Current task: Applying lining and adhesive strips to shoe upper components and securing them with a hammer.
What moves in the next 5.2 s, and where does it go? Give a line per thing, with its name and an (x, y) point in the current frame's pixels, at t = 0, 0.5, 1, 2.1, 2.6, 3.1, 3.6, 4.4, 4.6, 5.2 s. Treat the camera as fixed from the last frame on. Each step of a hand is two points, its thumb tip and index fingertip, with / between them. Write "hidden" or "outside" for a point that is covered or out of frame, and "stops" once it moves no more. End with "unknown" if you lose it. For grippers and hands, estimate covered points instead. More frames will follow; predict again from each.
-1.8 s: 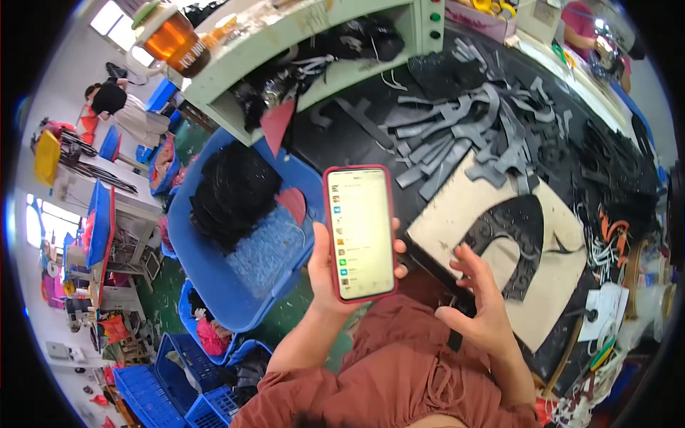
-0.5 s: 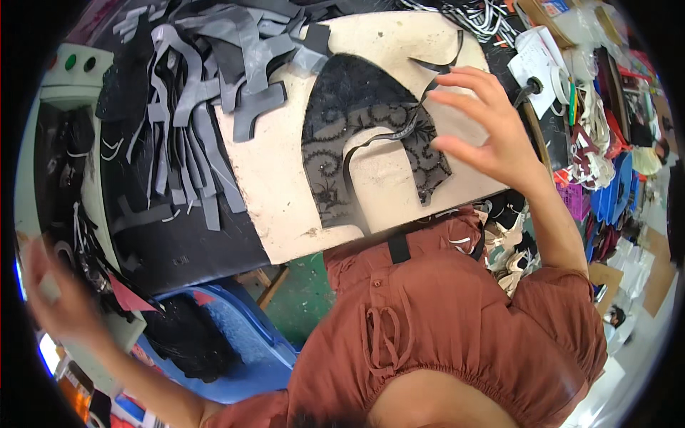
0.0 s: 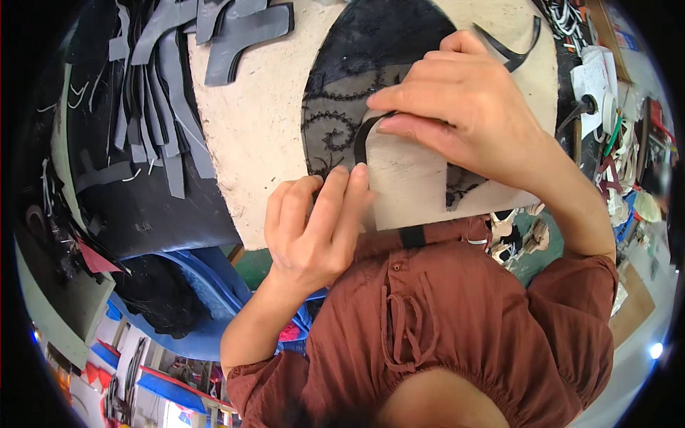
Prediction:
black lace shoe upper: (369, 70) (368, 69) (377, 66) (390, 65) (391, 62) (390, 61) (391, 60) (409, 30) (384, 27) (382, 25)
thin black adhesive strip: (375, 118) (369, 113) (386, 99) (431, 95) (431, 96) (437, 101) (439, 108) (455, 80) stops
left hand: (355, 194)/(359, 168) (356, 191)/(361, 146) (346, 186)/(362, 136) (337, 161)/(367, 111) (336, 147)/(374, 99) (359, 137)/(403, 95) (377, 137)/(418, 94) (385, 26)/(416, 11) (370, 92)/(401, 61) (379, 96)/(406, 59)
right hand: (395, 128)/(386, 108) (386, 115)/(379, 95) (410, 109)/(413, 97) (453, 100)/(458, 108) (449, 106)/(454, 111) (450, 115)/(456, 122) (448, 127)/(458, 139) (489, 167)/(492, 101) (500, 169)/(496, 115) (517, 159)/(518, 139)

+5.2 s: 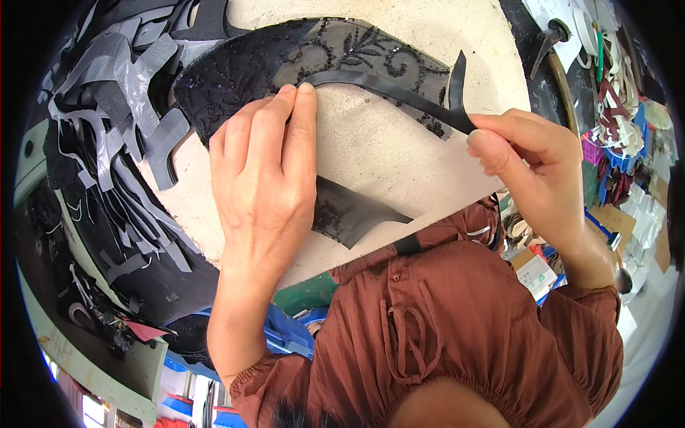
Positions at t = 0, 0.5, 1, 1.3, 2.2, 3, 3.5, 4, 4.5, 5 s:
black lace shoe upper: (273, 62) (295, 57) (311, 59) (317, 56) (297, 57) (289, 61) (292, 63) (291, 48) (243, 130) (354, 45)
thin black adhesive strip: (369, 82) (379, 94) (384, 99) (387, 98) (381, 102) (383, 100) (382, 99) (373, 87) (332, 80) (410, 32)
black U-shaped lining piece: (128, 267) (128, 267) (128, 267) (128, 267) (128, 267) (128, 267) (128, 267) (128, 267) (128, 267) (140, 251)
left hand: (298, 137)/(303, 90) (307, 134)/(330, 79) (357, 140)/(333, 86) (385, 134)/(346, 80) (415, 137)/(338, 81) (430, 148)/(335, 78) (424, 155)/(347, 78) (404, 151)/(329, 75) (175, 192)/(135, 181) (122, 286)/(121, 291)
right hand: (476, 141)/(470, 116) (463, 142)/(461, 151) (459, 138)/(459, 153) (459, 138)/(464, 157) (452, 79)/(455, 70) (460, 142)/(430, 115) (485, 112)/(441, 103) (450, 117)/(411, 95) (345, 31)/(308, 1) outside

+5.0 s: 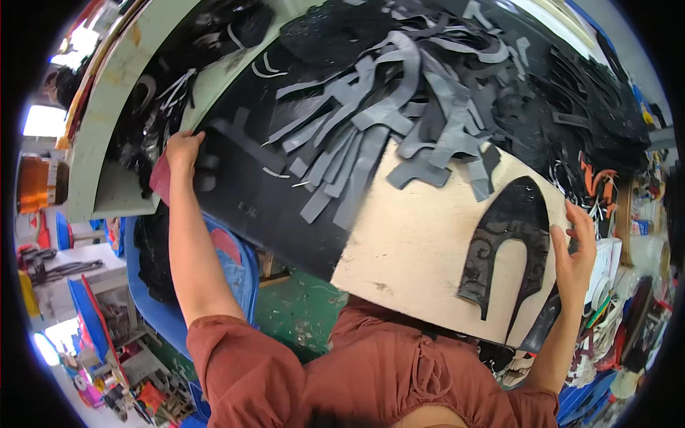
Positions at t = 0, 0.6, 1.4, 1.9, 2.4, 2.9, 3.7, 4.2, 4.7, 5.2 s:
black lace shoe upper: (516, 219) (516, 219) (516, 219) (516, 219) (516, 219) (516, 219) (546, 216) (614, 255) (537, 203) (499, 193)
thin black adhesive strip: (527, 246) (527, 246) (527, 246) (527, 246) (527, 246) (527, 246) (552, 246) (611, 278) (532, 230) (501, 218)
black U-shaped lining piece: (241, 139) (244, 94) outside (235, 105) (557, 193) (496, 334) (482, 210) (488, 224) stops
left hand: (204, 131)/(194, 130) (196, 110)/(199, 82) (201, 158)/(200, 151) (196, 184)/(164, 157) (405, 292)/(421, 264) (454, 363)/(502, 311) (477, 286)/(498, 235) (503, 258)/(519, 212) (504, 228)/(495, 164) (467, 212)/(468, 197)
right hand: (558, 228)/(568, 202) (221, 109)/(220, 84) unknown

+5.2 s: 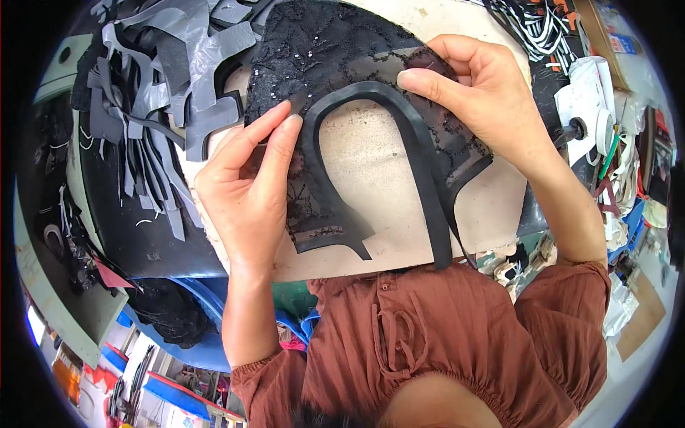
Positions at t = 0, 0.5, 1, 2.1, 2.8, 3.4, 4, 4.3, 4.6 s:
black lace shoe upper: (342, 59) (337, 64) (319, 65) (289, 106) (286, 125) (385, 71) (398, 80) (394, 91) (397, 90)
thin black adhesive strip: (369, 89) (364, 90) (312, 131) (312, 149) (316, 147) (405, 137) (417, 147) (415, 143) (411, 136)
black U-shaped lining piece: (380, 96) (380, 96) (380, 96) (380, 96) (380, 96) (389, 123) (396, 131) (392, 128) (388, 124)
left hand: (291, 127)/(282, 106) (293, 124)/(285, 107) (293, 123)/(283, 105) (305, 183)/(288, 150) (388, 278)/(347, 216) (362, 149)/(376, 96) (415, 164)/(413, 103) (412, 163)/(409, 97) (408, 164)/(410, 98)
right hand: (404, 79)/(407, 77) (401, 83)/(409, 71) (385, 127)/(333, 97) (339, 155)/(331, 127) (339, 188)/(329, 124) (477, 176)/(483, 175) (438, 213)/(448, 214) (447, 246)/(465, 244) (472, 247)/(480, 246)

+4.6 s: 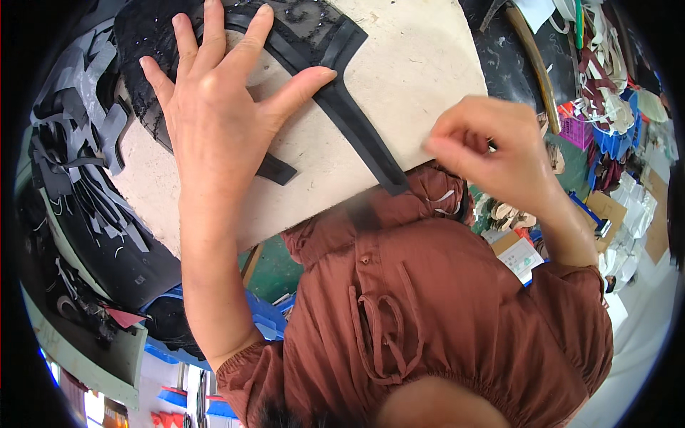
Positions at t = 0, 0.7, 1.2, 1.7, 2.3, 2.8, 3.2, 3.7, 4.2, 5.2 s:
black lace shoe upper: (241, 11) outside outside (229, 7) (220, 21) (229, 34) outside outside outside hidden
thin black adhesive strip: (294, 48) (286, 30) (287, 31) (297, 27) (228, 14) (212, 14) (212, 14) (212, 14) (284, 21) hidden
black U-shaped lining piece: (284, 53) (275, 34) (279, 40) (287, 33) (201, 34) (199, 31) (199, 31) (199, 31) (282, 42) hidden
wooden-handled hammer: (531, 48) (522, 26) outside outside outside outside (347, 50) (427, 85) outside (523, 40)
left hand: (311, 80)/(272, 12) (313, 66)/outside (321, 82)/(259, 3) (295, 86)/(240, 2) (188, 120)/(168, 94) (169, 129)/(138, 94) (167, 126)/(144, 91) (165, 127)/(145, 90) (159, 31)/outside unknown
right hand: (430, 146)/(441, 142) (523, 11)/outside unknown

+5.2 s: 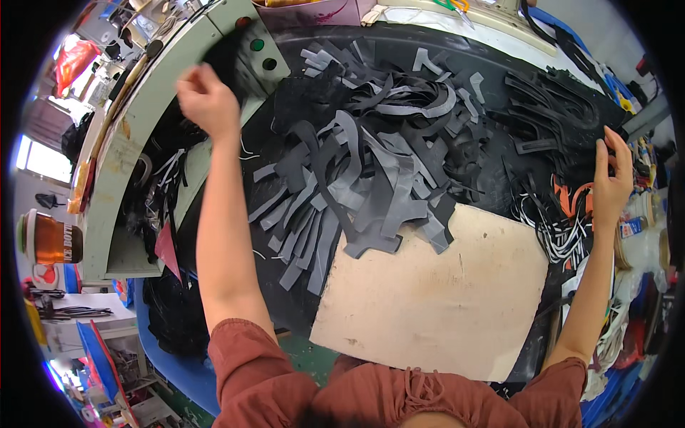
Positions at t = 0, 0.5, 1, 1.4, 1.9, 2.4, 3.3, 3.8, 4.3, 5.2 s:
black lace shoe upper: (227, 62) (458, 300) (487, 307) stops
thin black adhesive strip: hidden (535, 213) (506, 253) (556, 279) (540, 294) (532, 301) (529, 301) (453, 324) (447, 303) (493, 251)
white backing paper strip: hidden hidden hidden hidden hidden hidden hidden (555, 339) (616, 368) hidden
left hand: (208, 63)/(205, 69) (425, 242)/(430, 235) (492, 239)/(501, 237) (483, 289)/(486, 273) (475, 324)/(482, 302) (475, 342)/(500, 319) (464, 347)/(483, 343) (348, 295)/(354, 282) (349, 266)/(363, 248) (497, 307)/(500, 291)
right hand: (602, 145)/(606, 128) (554, 214)/(553, 208) (543, 284)/(547, 278) (503, 326)/(510, 314) (496, 338)/(504, 329) (492, 352)/(497, 350) (491, 353)/(492, 345) (608, 347)/(603, 347) (596, 385)/(592, 385) (511, 313)/(518, 308)

